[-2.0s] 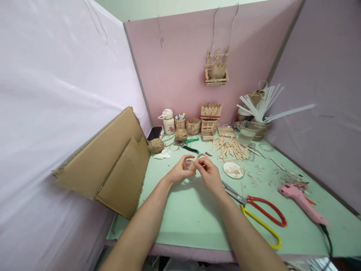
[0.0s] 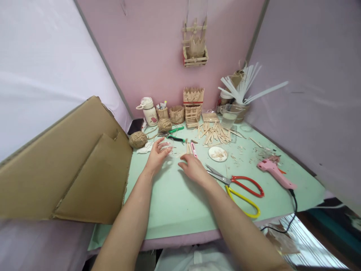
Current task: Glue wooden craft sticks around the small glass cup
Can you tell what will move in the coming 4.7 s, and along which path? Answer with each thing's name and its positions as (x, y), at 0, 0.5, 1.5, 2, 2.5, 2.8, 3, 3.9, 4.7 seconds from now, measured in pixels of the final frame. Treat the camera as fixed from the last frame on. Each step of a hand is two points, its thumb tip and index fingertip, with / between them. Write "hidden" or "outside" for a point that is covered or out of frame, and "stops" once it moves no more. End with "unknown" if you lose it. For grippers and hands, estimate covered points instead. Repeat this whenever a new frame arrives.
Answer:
small clear plastic piece: (166, 148) (168, 149) (167, 150) (204, 140) (247, 122) (256, 127) stops
small clear cup: (246, 128) (246, 128) (250, 121) (268, 115) (326, 122) (307, 125) (266, 136) (173, 150) (172, 152)
left hand: (171, 147)/(164, 139) (174, 150)/(171, 142) (172, 149)/(167, 146) (208, 144)/(203, 141) (254, 122)/(250, 118) (256, 122)/(252, 116) (249, 138)/(246, 126) (180, 158)/(173, 145) (180, 158)/(173, 144)
right hand: (180, 164)/(178, 162) (185, 161)/(183, 158) (251, 121)/(250, 119) (275, 118)/(266, 119) (348, 136)/(337, 135) (317, 140)/(305, 139) (275, 146)/(265, 148) unknown

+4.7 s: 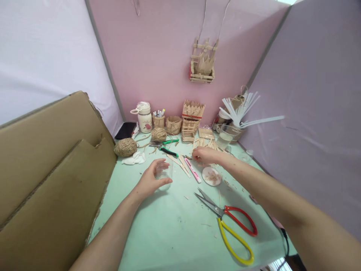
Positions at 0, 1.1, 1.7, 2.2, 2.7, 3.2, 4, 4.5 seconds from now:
small clear cup: (165, 172) (167, 176) (166, 176) (166, 172) (167, 177) (172, 183) (179, 182) (179, 182)
wooden craft stick: (190, 158) (172, 181) (171, 182) (160, 174) (166, 178) (176, 188) (176, 179) (174, 177)
left hand: (173, 180)/(166, 161) (173, 191)/(174, 167) (172, 189)/(173, 167) (167, 185)/(168, 163) (171, 189)/(170, 166) (175, 197)/(178, 173) (176, 183)/(175, 184) (175, 181)/(174, 183)
right hand: (200, 159)/(198, 161) (175, 176)/(173, 180) (173, 176)/(170, 179) (188, 173)/(185, 174) (189, 179)/(186, 183) (182, 188)/(177, 186) (179, 175)/(180, 180) (181, 177)/(179, 176)

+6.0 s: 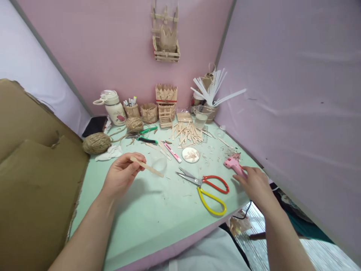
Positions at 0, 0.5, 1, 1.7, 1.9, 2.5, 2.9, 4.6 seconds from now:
wooden craft stick: (147, 166) (147, 169) (147, 171) (153, 177) (155, 178) (155, 178) (153, 177) (147, 173)
pink hot glue gun: (236, 168) (240, 167) (220, 173) (177, 188) (176, 188) (177, 188) (178, 187) (194, 181)
left hand: (140, 163)/(140, 162) (140, 165)/(140, 163) (143, 168)/(143, 165) (146, 174)/(146, 171) (147, 175)/(148, 173) (147, 175)/(148, 173) (145, 174)/(145, 171) (143, 171)/(142, 168)
right hand: (235, 173)/(239, 167) (239, 167)/(242, 168) unknown

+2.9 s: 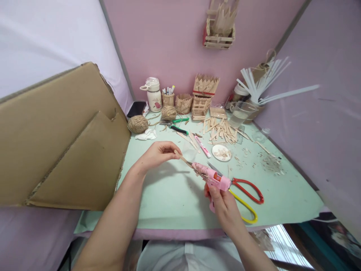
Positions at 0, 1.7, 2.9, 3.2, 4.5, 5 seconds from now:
wooden craft stick: (187, 162) (183, 157) (191, 161) (210, 161) (198, 165) (197, 163)
pink hot glue gun: (213, 178) (227, 177) (279, 182) stops
left hand: (181, 157)/(180, 155) (180, 154)/(178, 151) (191, 162)/(193, 161) (184, 157)/(181, 133) (188, 166)/(187, 144) (190, 160)/(187, 146)
right hand: (209, 182)/(207, 195) (227, 181)/(223, 178) (194, 158)/(195, 163) (218, 154)/(219, 158) (202, 157)/(203, 161) (201, 156)/(202, 160)

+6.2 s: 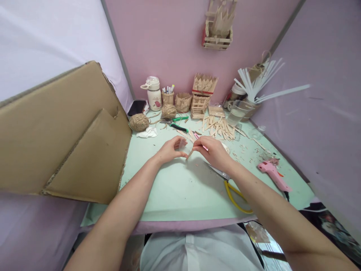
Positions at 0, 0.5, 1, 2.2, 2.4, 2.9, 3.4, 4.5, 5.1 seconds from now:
left hand: (189, 158)/(186, 143) (189, 157)/(186, 143) (189, 158)/(187, 143) (190, 158)/(188, 140) (190, 161)/(188, 139) (190, 160)/(188, 140) (190, 160)/(188, 141) (191, 159)/(187, 132) (189, 160)/(188, 144)
right hand: (193, 146)/(195, 150) (191, 147)/(193, 150) (191, 146)/(192, 149) (191, 143)/(194, 147) (190, 145)/(193, 148) (190, 146)/(193, 149) (190, 145)/(193, 148) (187, 150)/(191, 134) (187, 152)/(188, 140)

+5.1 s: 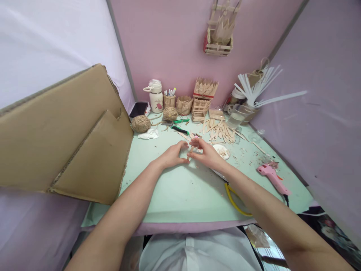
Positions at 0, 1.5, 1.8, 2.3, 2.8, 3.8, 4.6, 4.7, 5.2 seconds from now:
small clear cup: (188, 153) (187, 155) (187, 154) (188, 150) (177, 134) (185, 144) (195, 158) (195, 157) (196, 154)
wooden craft stick: (191, 154) (191, 155) (190, 156) (190, 153) (178, 141) (182, 149) (191, 160) (191, 158) (190, 155)
red and yellow scissors: (227, 181) (227, 181) (227, 181) (229, 179) (227, 182) (163, 137) stops
left hand: (190, 162)/(189, 146) (189, 168)/(187, 137) (194, 159)/(190, 136) (194, 161)/(191, 139) (184, 144)/(177, 126) (191, 159)/(189, 134) (191, 168)/(194, 145) (190, 166)/(195, 146) (194, 164)/(194, 142)
right hand: (188, 154)/(190, 142) (217, 168)/(215, 154) (243, 185)/(239, 179) (244, 189)/(242, 184) (241, 196)/(234, 190) (196, 139)/(190, 139) (190, 162)/(201, 133) (190, 159)/(200, 133) (189, 159)/(200, 133)

